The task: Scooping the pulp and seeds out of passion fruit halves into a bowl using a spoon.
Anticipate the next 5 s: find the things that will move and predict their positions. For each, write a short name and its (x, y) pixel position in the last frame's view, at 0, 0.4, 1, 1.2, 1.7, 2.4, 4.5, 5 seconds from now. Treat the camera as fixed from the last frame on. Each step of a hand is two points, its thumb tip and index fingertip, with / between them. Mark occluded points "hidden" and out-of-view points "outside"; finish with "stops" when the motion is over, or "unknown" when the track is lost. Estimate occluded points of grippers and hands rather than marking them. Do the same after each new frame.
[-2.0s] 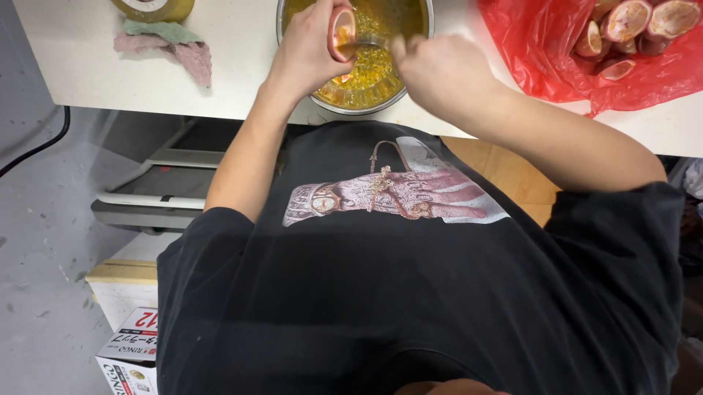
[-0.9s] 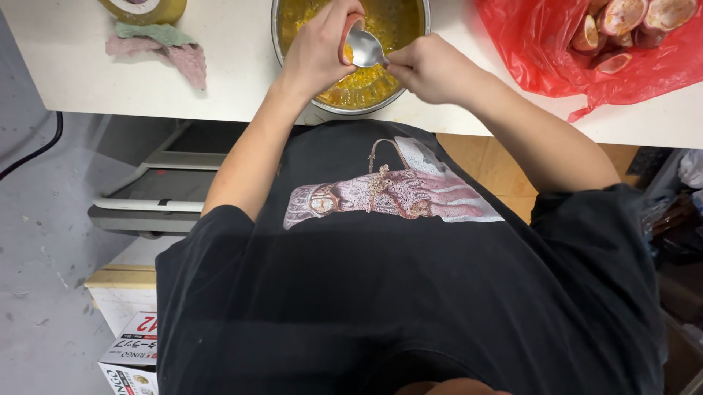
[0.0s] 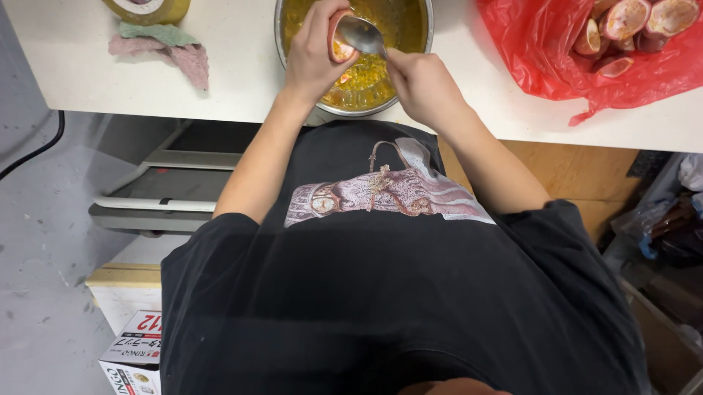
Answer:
metal spoon: (369, 42) (355, 71) (374, 46) (367, 54) (368, 41) (374, 47) (624, 29) (556, 19)
passion fruit half: (342, 37) (345, 46) (339, 40) (341, 47) (338, 38) (329, 36) (648, 4) (648, 4)
left hand: (361, 49)/(344, 8) (360, 43)/(347, 15) (358, 51)/(342, 9) (353, 51)/(347, 15) (354, 48)/(347, 6) (342, 48)/(339, 9) unknown
right hand: (388, 70)/(384, 66) (374, 86)/(363, 93) (388, 70)/(390, 72) (385, 71)/(389, 71) (395, 63)/(387, 46) (405, 67)/(396, 51) (596, 30)/(620, 23) (543, 49)/(537, 41)

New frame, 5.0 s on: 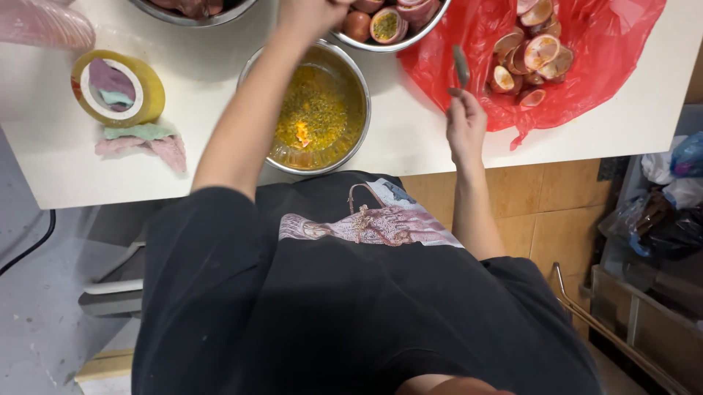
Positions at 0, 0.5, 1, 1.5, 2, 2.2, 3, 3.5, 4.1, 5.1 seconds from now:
metal spoon: (461, 75) (343, 91) (317, 103) (314, 111) (316, 120) (309, 110) (319, 113) (324, 116) (319, 123) (318, 111)
passion fruit half: hidden (297, 103) (294, 111) (294, 115) (290, 116) (291, 114) (293, 118) (295, 121) (296, 121) (295, 111)
right hand: (458, 98)/(453, 92) (361, 112)/(355, 107) (342, 117)/(338, 109) (338, 125)/(332, 116) (340, 127)/(337, 120) (335, 121)/(331, 113) (342, 125)/(340, 119) (349, 124)/(345, 116) (340, 130)/(339, 124) (341, 120)/(338, 115)

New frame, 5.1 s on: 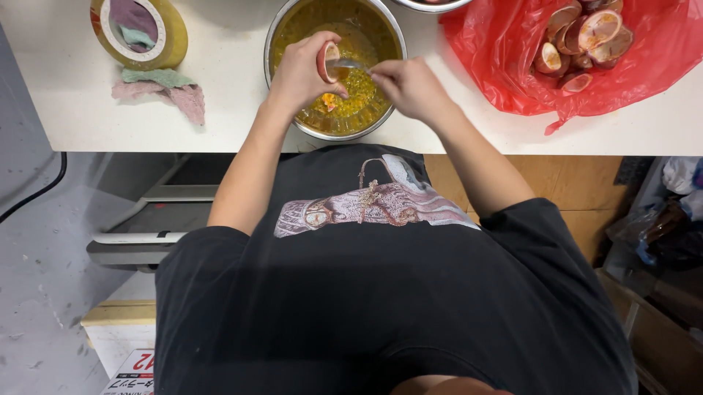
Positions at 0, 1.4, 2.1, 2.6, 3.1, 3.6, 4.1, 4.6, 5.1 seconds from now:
metal spoon: (354, 65) (336, 82) (296, 81) (309, 81) (296, 83) (293, 86) (291, 86) (275, 60) (323, 53)
passion fruit half: (328, 63) (279, 67) (269, 70) (263, 66) (265, 70) (264, 71) (262, 72) (259, 69) (277, 63)
left hand: (348, 97)/(335, 40) (289, 99)/(275, 46) (284, 101)/(265, 50) (283, 97)/(261, 44) (285, 97)/(264, 49) (287, 102)/(258, 49) (286, 100)/(256, 48) (285, 99)/(253, 49) (308, 94)/(275, 34)
right hand: (378, 77)/(375, 72) (358, 90)/(357, 84) (320, 93)/(314, 84) (329, 95)/(325, 89) (318, 100)/(314, 93) (312, 104)/(313, 100) (310, 104)/(310, 99) (298, 81)/(298, 76) (338, 79)/(338, 76)

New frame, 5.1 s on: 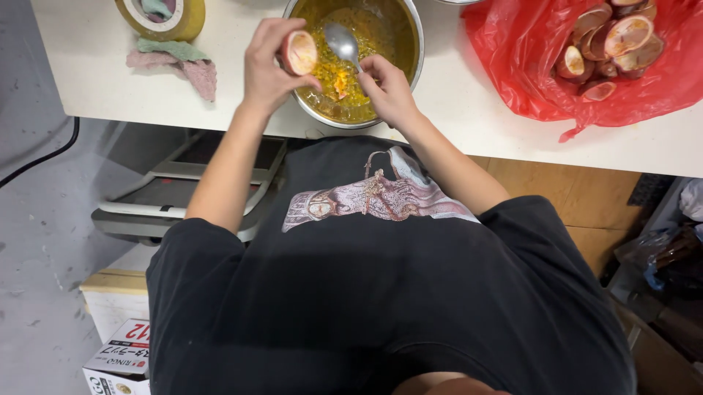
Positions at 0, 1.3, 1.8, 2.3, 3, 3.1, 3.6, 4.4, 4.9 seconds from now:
metal spoon: (346, 48) (627, 55) (578, 63) (540, 43) (394, 63) (394, 66) (388, 75) (387, 76) (388, 84)
passion fruit half: (299, 53) (631, 42) stops
passion fruit half: hidden hidden hidden outside (370, 74) (372, 77) (359, 76) (364, 78) (369, 81)
right hand: (359, 76)/(359, 73) (582, 73)/(602, 71) (542, 83)/(558, 80) (522, 74)/(522, 67) (426, 88)/(421, 74) (427, 91)/(421, 79) (420, 93)/(416, 85) (409, 87)/(409, 89) (413, 95)/(413, 94)

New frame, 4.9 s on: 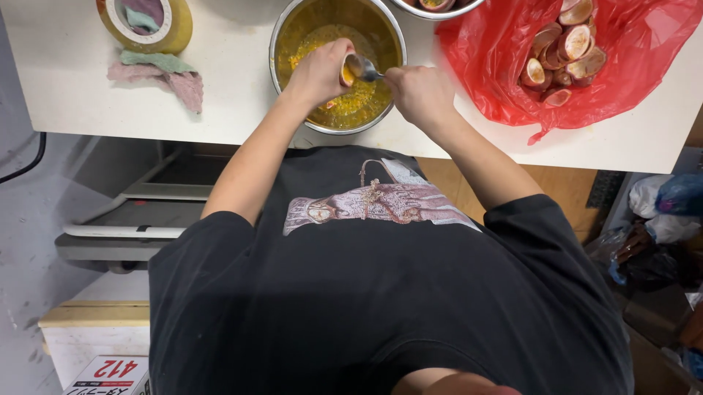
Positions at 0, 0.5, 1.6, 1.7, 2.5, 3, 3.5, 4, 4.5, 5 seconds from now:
passion fruit half: (347, 70) (346, 70) (346, 78) (345, 75) (345, 71) (346, 67) (345, 71) (343, 66) (339, 60) (334, 56)
left hand: (348, 86)/(349, 55) (346, 81)/(347, 53) (344, 88)/(351, 59) (343, 87)/(349, 56) (340, 86)/(346, 57) (341, 80)/(343, 50) (340, 85)/(345, 56) (338, 81)/(340, 52) (334, 73)/(336, 48) (336, 63)/(332, 39)
right hand: (391, 82)/(391, 81) (391, 79)/(391, 79) (385, 87)/(390, 88) (389, 89)/(389, 86) (379, 89)/(382, 91) (389, 81)/(385, 69) (381, 95)/(384, 94) (388, 89)/(387, 86) (381, 91)/(377, 86) (378, 88)/(370, 92)

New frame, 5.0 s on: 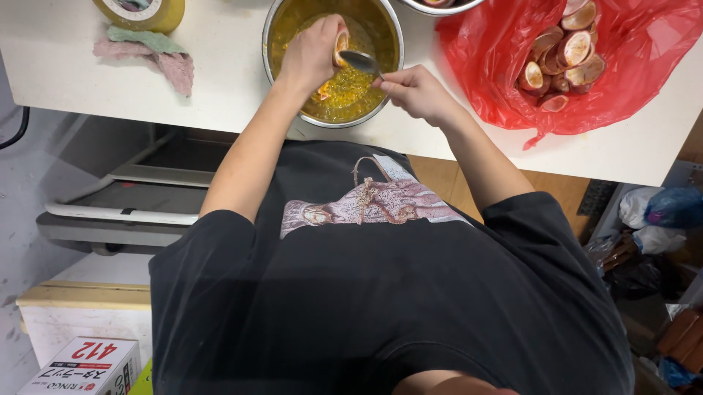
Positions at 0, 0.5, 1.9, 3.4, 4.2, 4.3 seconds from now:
metal spoon: (365, 65) (367, 58) (313, 78) (303, 78) (309, 73) (309, 72)
passion fruit half: (341, 47) (343, 50) (280, 61) (276, 68) (278, 62) (278, 62)
left hand: (342, 55)/(340, 29) (341, 64)/(339, 35) (289, 87)/(271, 44) (282, 85)/(275, 46) (292, 84)/(274, 38) (292, 86)/(273, 39)
right hand: (383, 85)/(374, 88) (385, 75)/(384, 72) (332, 91)/(332, 88) (321, 90)/(323, 88) (328, 87)/(329, 85) (326, 86)/(326, 84)

